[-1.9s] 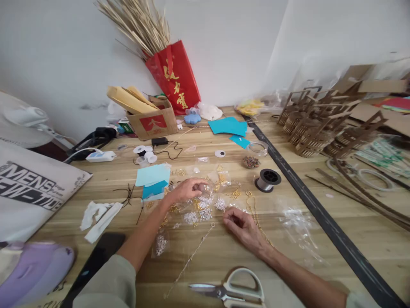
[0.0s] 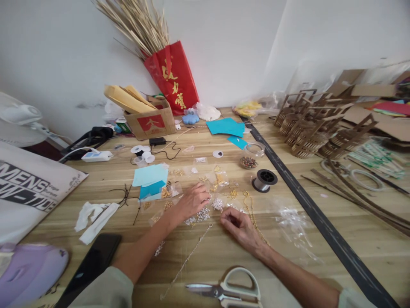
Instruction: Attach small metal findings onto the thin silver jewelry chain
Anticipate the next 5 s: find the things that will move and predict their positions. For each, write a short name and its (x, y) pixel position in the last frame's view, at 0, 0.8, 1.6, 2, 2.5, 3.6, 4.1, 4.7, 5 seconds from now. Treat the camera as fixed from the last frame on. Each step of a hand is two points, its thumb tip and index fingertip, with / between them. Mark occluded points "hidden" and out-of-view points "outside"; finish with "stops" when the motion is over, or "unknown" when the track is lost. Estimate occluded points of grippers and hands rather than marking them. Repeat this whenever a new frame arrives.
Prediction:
left hand: (210, 200)/(209, 204) (212, 200)/(208, 206) (206, 192)/(206, 193) (203, 190)/(202, 192) (208, 212)/(206, 215) (209, 229)/(208, 231) (208, 227)/(205, 232) (208, 228)/(208, 232) (210, 230)/(210, 233)
right hand: (221, 219)/(222, 224) (220, 219)/(223, 225) (221, 220)/(223, 225) (222, 220)/(224, 225) (221, 220)/(223, 225) (217, 231)/(213, 234) (218, 232)/(215, 237) stops

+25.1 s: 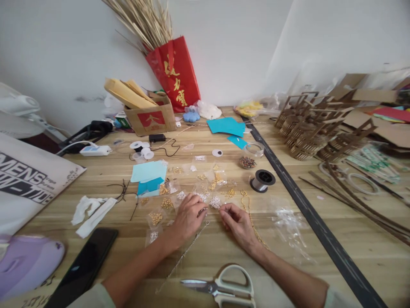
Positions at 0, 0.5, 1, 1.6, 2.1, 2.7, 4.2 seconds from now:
left hand: (206, 209)/(209, 212) (210, 203)/(208, 209) (209, 206)/(207, 212) (207, 202)/(207, 206) (198, 206)/(198, 208) (198, 211)/(196, 213) (198, 215)/(197, 217)
right hand: (221, 212)/(220, 214) (221, 210)/(220, 214) (221, 210)/(221, 216) (217, 211)/(218, 217) (209, 209)/(210, 215) (205, 217)/(203, 221) (203, 221)/(201, 225)

